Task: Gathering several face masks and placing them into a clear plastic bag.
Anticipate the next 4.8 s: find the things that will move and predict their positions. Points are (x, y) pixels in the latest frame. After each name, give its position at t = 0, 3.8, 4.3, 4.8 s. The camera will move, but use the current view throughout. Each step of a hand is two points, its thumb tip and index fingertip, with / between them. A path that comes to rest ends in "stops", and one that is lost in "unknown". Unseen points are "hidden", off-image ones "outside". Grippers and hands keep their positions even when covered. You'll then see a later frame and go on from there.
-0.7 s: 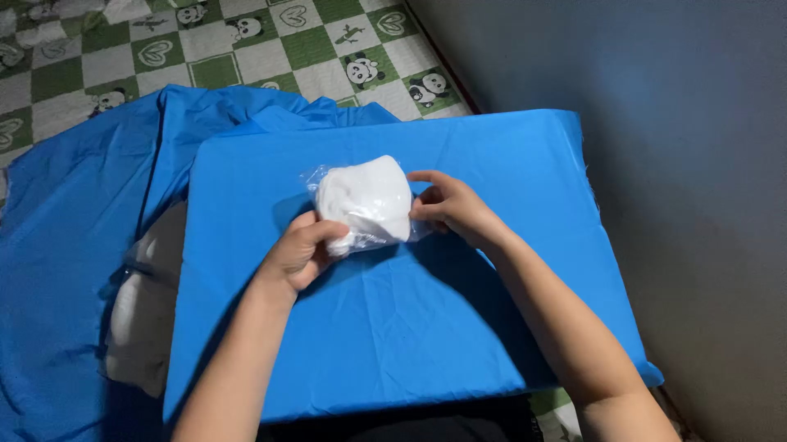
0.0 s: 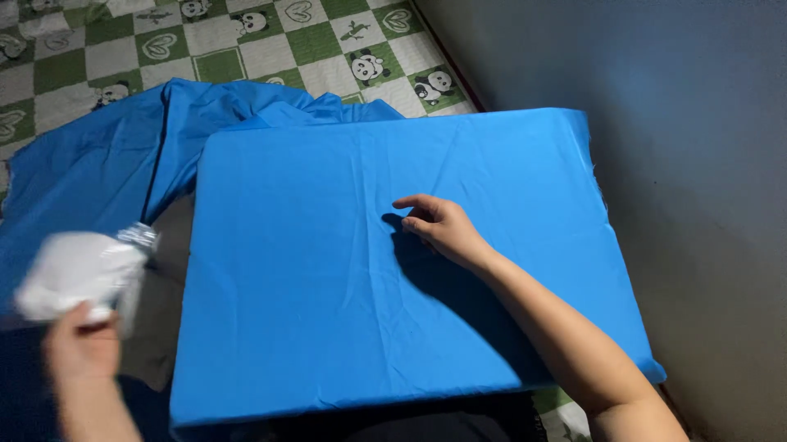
clear plastic bag: hidden hidden (189, 358) (396, 212)
stack of white face masks: hidden hidden (157, 359) (426, 217)
right hand: (407, 222)/(395, 208) (408, 225)/(396, 216) (416, 223)/(397, 213) (457, 216)/(454, 181)

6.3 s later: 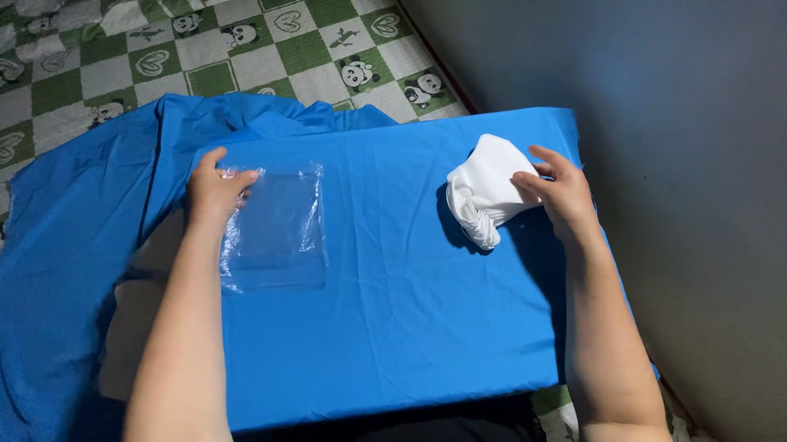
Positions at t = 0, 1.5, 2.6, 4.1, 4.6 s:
clear plastic bag: (274, 230) (264, 205) stops
stack of white face masks: (492, 187) (503, 174) (483, 177) stops
white face mask: hidden hidden (518, 160) (519, 155) (427, 185)
left hand: (256, 175)/(223, 153) (331, 228)/(348, 179) (381, 225)/(397, 210) (388, 229)/(397, 213) (386, 209)/(373, 178)
right hand: (507, 176)/(529, 146) (532, 173)/(555, 147) (537, 168)/(555, 153) (543, 163)/(549, 156) (459, 192)/(461, 160)

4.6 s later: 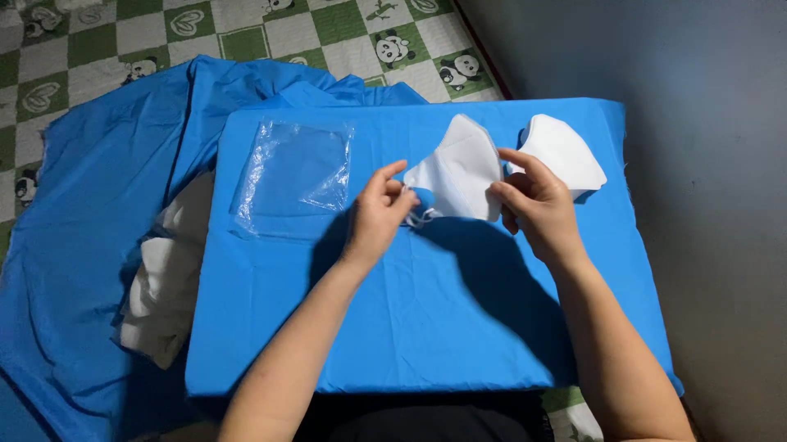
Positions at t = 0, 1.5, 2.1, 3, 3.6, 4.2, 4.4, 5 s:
white face mask: (562, 153) (562, 153) (556, 152) (457, 170) (450, 186) stops
left hand: (414, 196)/(403, 163) (408, 200)/(402, 188) (407, 198)/(401, 187) (407, 199)/(401, 163) (399, 205)/(402, 185) (407, 213)/(403, 190) (394, 204)/(402, 189) (397, 203)/(400, 187)
right hand: (494, 184)/(499, 151) (570, 174)/(597, 148) (567, 177)/(600, 148) (493, 188)/(498, 153) (483, 200)/(480, 171) (488, 200)/(481, 177) (484, 201)/(478, 182) (504, 188)/(503, 164)

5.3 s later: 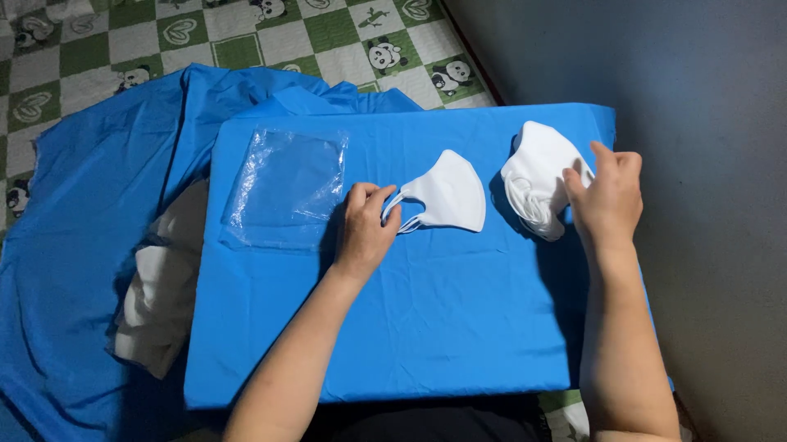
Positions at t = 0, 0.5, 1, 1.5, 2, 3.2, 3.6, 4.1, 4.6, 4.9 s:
white face mask: (547, 161) (548, 159) (549, 158) (549, 158) (515, 151) (445, 189) stops
left hand: (398, 208)/(394, 189) (397, 208)/(395, 191) (397, 208)/(395, 191) (396, 209)/(395, 188) (424, 209)/(402, 163) (397, 208)/(399, 189) stops
right hand: (566, 175)/(593, 148) (564, 181)/(588, 160) (564, 180)/(590, 149) (563, 178)/(585, 149) (551, 173)/(550, 162) (478, 208)/(470, 184) (481, 207)/(474, 185) (562, 179)/(593, 151) (561, 182)/(588, 157) (567, 178)/(585, 158)

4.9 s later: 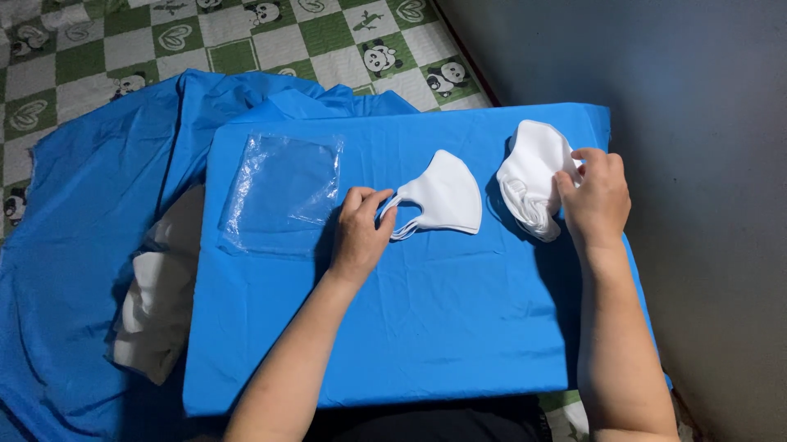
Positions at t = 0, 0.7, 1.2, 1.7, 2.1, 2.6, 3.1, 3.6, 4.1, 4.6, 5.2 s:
white face mask: (541, 157) (477, 181) (447, 184) (449, 173) (439, 179) (437, 181) (445, 176) (443, 184) (440, 191) stops
left hand: (394, 208)/(391, 192) (427, 222)/(400, 164) (393, 204)/(391, 178) (381, 208)/(388, 197) (362, 195)/(370, 188) (361, 198)/(361, 196) (365, 207)/(383, 199) (385, 213)/(388, 199) (395, 217)/(391, 199) (389, 211)/(389, 198) (397, 210)/(390, 192)
right hand: (562, 178)/(580, 157) (517, 185)/(518, 177) (486, 197)/(486, 166) (491, 192)/(492, 161) (481, 200)/(481, 169) (479, 202)/(478, 171) (490, 198)/(489, 165) (485, 197)/(481, 170) (476, 204)/(467, 185) (477, 208)/(470, 192) (556, 179)/(587, 153)

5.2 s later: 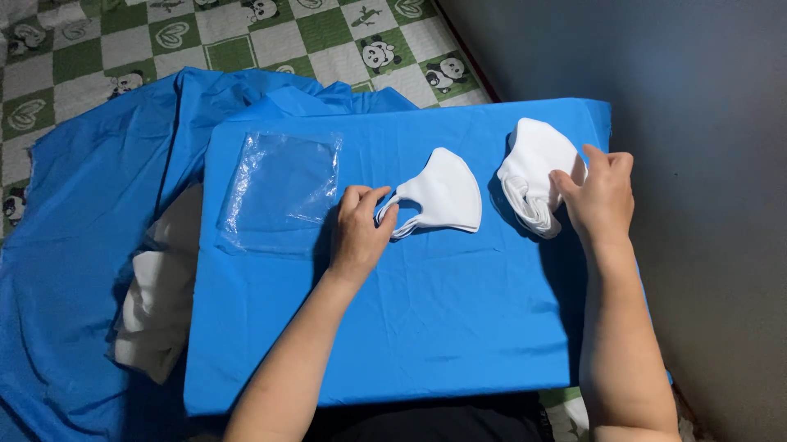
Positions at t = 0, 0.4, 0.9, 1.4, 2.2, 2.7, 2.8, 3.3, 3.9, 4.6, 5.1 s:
white face mask: (544, 157) (542, 157) (541, 157) (505, 162) (445, 188) (441, 192) stops
white face mask: hidden hidden hidden hidden (546, 161) (546, 161) (546, 161) (546, 161) (541, 160) (543, 158) (540, 142)
left hand: (397, 209)/(390, 191) (396, 209)/(390, 192) (395, 210)/(390, 192) (422, 216)/(396, 164) (390, 210)/(395, 188) (393, 214)/(391, 195) (391, 214)/(392, 198) (397, 213)/(390, 196) (397, 213)/(391, 195) (397, 213)/(390, 193) (403, 211)/(387, 181)
right hand: (555, 177)/(586, 152) (553, 180)/(582, 154) (569, 170)/(580, 154) (534, 176)/(538, 164) (479, 203)/(477, 173) (476, 209)/(465, 190) (475, 209)/(465, 191) (560, 172)/(581, 146) (552, 181)/(581, 157) (553, 179)/(576, 150) (574, 160)/(580, 154)

